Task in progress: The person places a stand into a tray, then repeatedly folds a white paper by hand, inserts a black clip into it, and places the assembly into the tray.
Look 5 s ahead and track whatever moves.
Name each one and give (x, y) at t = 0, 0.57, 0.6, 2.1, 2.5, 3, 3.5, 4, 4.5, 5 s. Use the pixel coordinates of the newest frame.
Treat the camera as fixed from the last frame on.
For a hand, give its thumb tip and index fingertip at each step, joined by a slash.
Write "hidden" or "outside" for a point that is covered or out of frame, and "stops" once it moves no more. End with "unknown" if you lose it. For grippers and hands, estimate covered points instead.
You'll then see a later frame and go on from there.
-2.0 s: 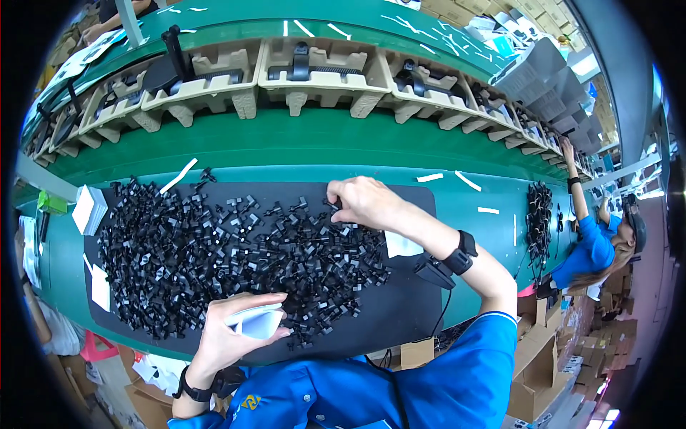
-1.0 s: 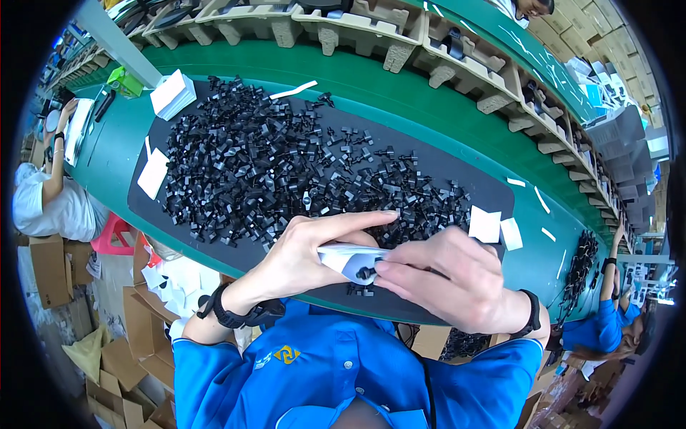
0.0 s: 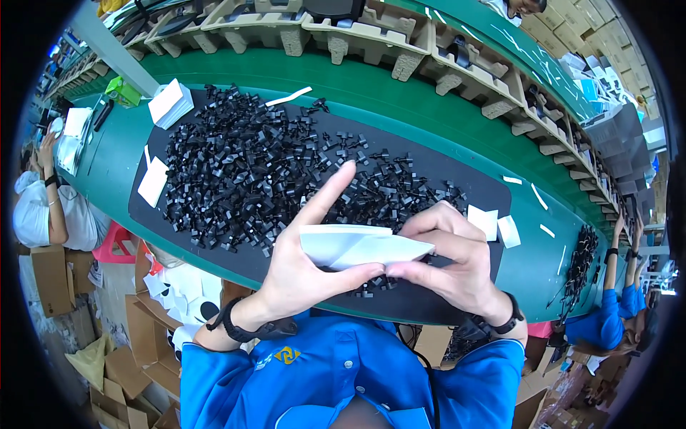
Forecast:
stack of white paper sleeves: (341, 233) (360, 205) (361, 206) (224, 89) (150, 17) (201, 16) (193, 1) outside outside (462, 14)
white paper sleeve: (384, 251) (392, 241) (392, 243) (559, 128) hidden hidden hidden hidden hidden hidden
black stand with round base: (332, 8) (332, 8) (332, 8) (332, 8) (332, 8) (363, 11) (372, 14) (543, 54) (551, 105) (536, 105)
black stand with round base: (178, 21) (178, 21) (178, 21) (178, 21) (178, 21) (210, 21) (215, 17) outside (455, 27) (470, 49)
left hand: (373, 265)/(338, 164) (378, 225)/(374, 179) (380, 226)/(374, 179) (257, 95)/(253, 78) (167, 27)/(160, 25) (205, 31)/(207, 8) (196, 35)/(223, 8) outside (450, 12)/(436, 2) (474, 38)/(462, 22)
right hand: (396, 267)/(399, 230) (428, 248)/(410, 231) (429, 249)/(411, 231) (563, 133)/(570, 132) (559, 103)/(559, 101) (383, 32)/(395, 54) (388, 25)/(405, 40) (552, 57)/(552, 65) (549, 91)/(556, 88) (532, 106)/(538, 104)

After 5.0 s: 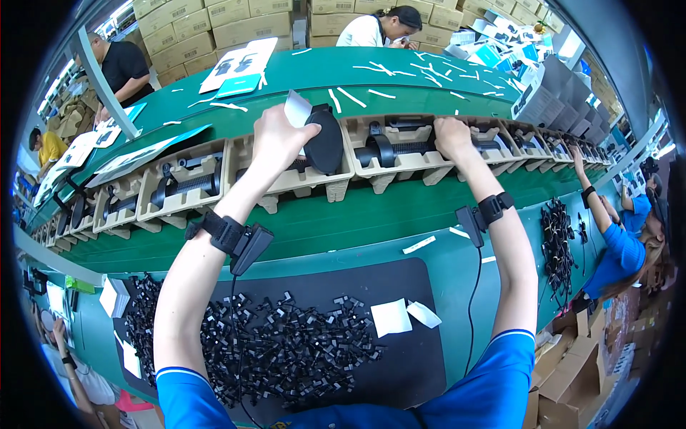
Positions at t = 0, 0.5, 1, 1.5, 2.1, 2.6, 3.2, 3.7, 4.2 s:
stack of white paper sleeves: (297, 108) (310, 107) (342, 101) (335, 102) (169, 277) (161, 378) (147, 372) (149, 358) (150, 346)
black stand with round base: (436, 137) (441, 139) (451, 143) (466, 149) (466, 149) (466, 149) (466, 149) hidden hidden
black stand with round base: (324, 140) (335, 140) (353, 142) (353, 131) (381, 145) stops
folded white paper packet: (423, 314) (423, 314) (423, 314) (423, 314) (423, 314) (421, 306) (445, 276) (470, 136) (465, 133)
left hand: (319, 128)/(304, 114) (329, 125)/(315, 115) (354, 125)/(335, 110) (345, 109)/(335, 105) (193, 296)/(193, 264) (179, 384)/(168, 349) (160, 370)/(151, 344) (156, 351)/(147, 331) (160, 338)/(154, 325)
right hand: (436, 137)/(441, 131) (443, 124)/(447, 119) (431, 155)/(440, 131) (354, 148)/(363, 112) (380, 172)/(383, 152) (415, 317)/(420, 293) (449, 279)/(452, 270) (475, 135)/(481, 133) (472, 133)/(474, 130)

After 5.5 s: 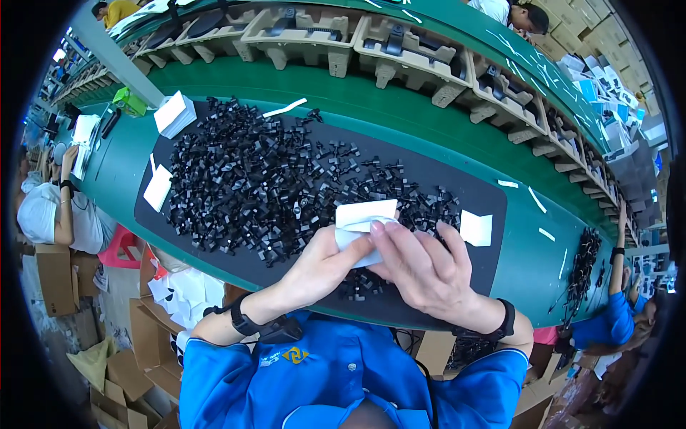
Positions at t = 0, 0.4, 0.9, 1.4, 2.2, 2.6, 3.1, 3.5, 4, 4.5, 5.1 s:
stack of white paper sleeves: (364, 211) (328, 263) (320, 235) (328, 239) (348, 269) (362, 259) (336, 243) (358, 218) (362, 234) (390, 265) (296, 167)
white paper sleeve: (359, 238) (330, 278) (323, 252) (330, 254) (355, 279) (368, 271) (383, 259) (392, 253) (397, 261) (423, 281) (561, 134)
small black clip: hidden hidden (427, 209) (420, 213) (362, 286) hidden hidden hidden hidden hidden hidden
left hand: (374, 234)/(389, 226) (347, 299)/(365, 259) (347, 279)/(354, 238) (354, 276)/(362, 237) (366, 293)/(381, 243) (378, 286)/(396, 220) (368, 268)/(342, 181) (378, 242)/(379, 194) (388, 263)/(387, 208) (394, 260)/(403, 231) (312, 162)/(312, 155)
right hand: (384, 254)/(382, 221) (357, 304)/(353, 286) (429, 215)/(430, 202) (422, 219)/(424, 210) (396, 303)/(382, 278) (396, 291)/(388, 273) (394, 271)/(399, 231) (415, 259)/(403, 244) (421, 273)/(417, 251) (449, 272)/(457, 264) (562, 138)/(568, 142)

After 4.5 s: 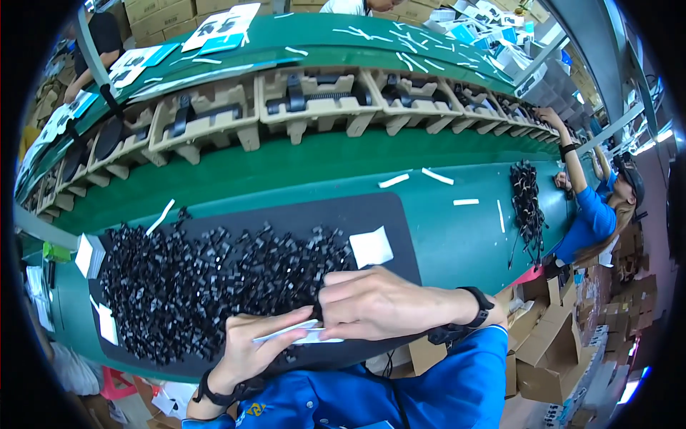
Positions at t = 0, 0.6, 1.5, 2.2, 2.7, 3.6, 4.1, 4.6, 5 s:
stack of white paper sleeves: (284, 332) (181, 276) (240, 280) (243, 325) (239, 320) (234, 324) (218, 331) (222, 322) (254, 324)
white paper sleeve: (318, 336) (440, 97) hidden hidden hidden hidden hidden hidden hidden
white paper sleeve: hidden hidden (247, 300) (251, 336) (244, 329) (257, 323) (259, 335) (268, 339) (279, 321)
left hand: (286, 326)/(282, 298) (190, 267)/(191, 257) (251, 296)/(268, 285) (273, 357)/(270, 330) (268, 340)/(262, 310) (267, 340)/(227, 275) (248, 344)/(208, 281) (255, 339)/(224, 277) (285, 325)/(250, 267)
right hand: (337, 320)/(342, 309) (443, 100)/(450, 101) (267, 312)/(242, 282) (311, 307)/(294, 294) (335, 239)/(323, 231) (293, 344)/(270, 327) (284, 335)/(266, 322) (307, 341)/(277, 336) (308, 320)/(296, 311)

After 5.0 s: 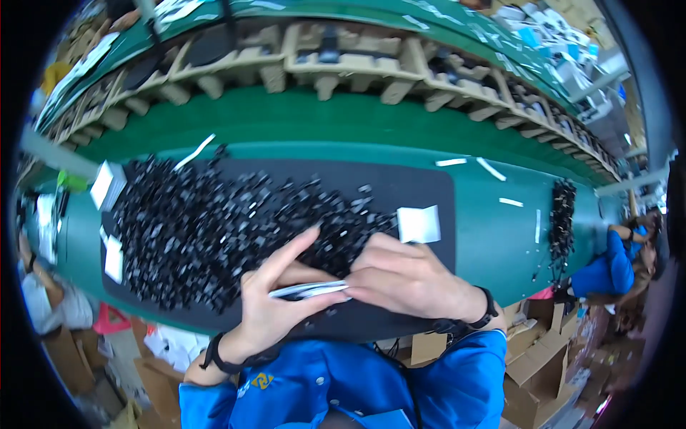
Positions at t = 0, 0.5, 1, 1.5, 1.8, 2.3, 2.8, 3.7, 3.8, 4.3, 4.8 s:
stack of white paper sleeves: (300, 290) (242, 187) (131, 182) (84, 111) (154, 40) (173, 36) outside (303, 34) (307, 35) (308, 25) (293, 23)
white paper sleeve: (328, 290) (459, 121) (482, 81) hidden hidden hidden hidden hidden hidden hidden hidden
black stand with round base: (211, 45) (211, 45) (211, 45) (211, 45) (225, 49) outside (440, 48) stops
black stand with round base: (141, 71) (141, 71) (141, 71) (141, 71) (165, 67) (171, 69) (233, 32) (322, 44) (325, 44) (351, 31) (348, 41)
left hand: (333, 294)/(309, 225) (267, 188)/(262, 162) (146, 162)/(149, 148) (104, 112)/(99, 108) (175, 46)/(159, 44) (186, 46)/(176, 52) outside (303, 12)/(302, 17) (305, 14)/(300, 21) (324, 29)/(323, 25) (304, 23)/(309, 16)
right hand: (357, 293)/(350, 281) (480, 143)/(484, 139) (493, 86)/(497, 85) (339, 56)/(343, 62) (241, 49)/(277, 49) (357, 3)/outside (438, 42)/(439, 36) (402, 57)/(411, 52) (347, 55)/(361, 32) (356, 33)/(379, 7) (361, 41)/(375, 19)

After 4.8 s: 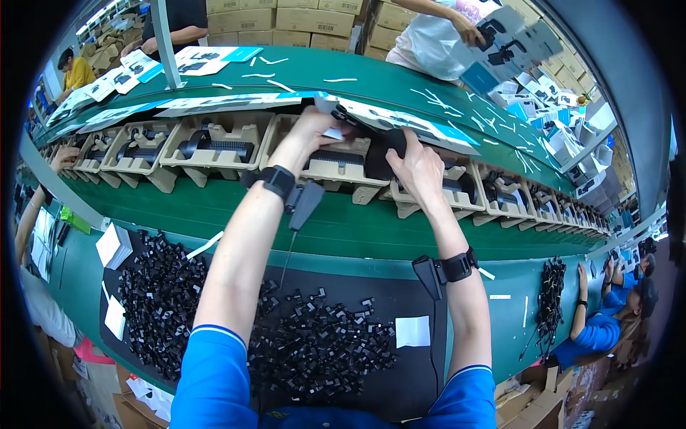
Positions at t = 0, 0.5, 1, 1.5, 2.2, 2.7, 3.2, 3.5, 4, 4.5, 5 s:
stack of white paper sleeves: (329, 118) (239, 124) (245, 345) (263, 364) (274, 392) (252, 380) (277, 384) (280, 387) (270, 398) (236, 385) (266, 367)
black stand with round base: (384, 153) (383, 161) (392, 187) hidden hidden hidden hidden hidden hidden hidden hidden
white paper sleeve: hidden hidden hidden (263, 387) (282, 400) (260, 389) (287, 392) (287, 394) (286, 404) (284, 395) (300, 392)
small black clip: hidden hidden hidden hidden hidden hidden (365, 308) (294, 412) hidden hidden hidden
left hand: (341, 121)/(344, 112) (258, 128)/(265, 104) (254, 343)/(268, 318) (276, 387)/(289, 370) (294, 424)/(304, 395) (281, 408)/(281, 380) (297, 406)/(299, 379) (299, 407)/(301, 378) (294, 411)/(294, 375) (279, 402)/(227, 331) (279, 385)/(277, 345)
right hand: (395, 153)/(409, 128) (376, 172)/(389, 157) (280, 374)/(264, 324) (289, 400)/(267, 387) (290, 427)/(285, 415) (377, 300)/(357, 297) (367, 307)/(362, 299) (320, 411)/(308, 404) (317, 422)/(299, 404) (300, 411)/(284, 388) (333, 390)/(304, 388)

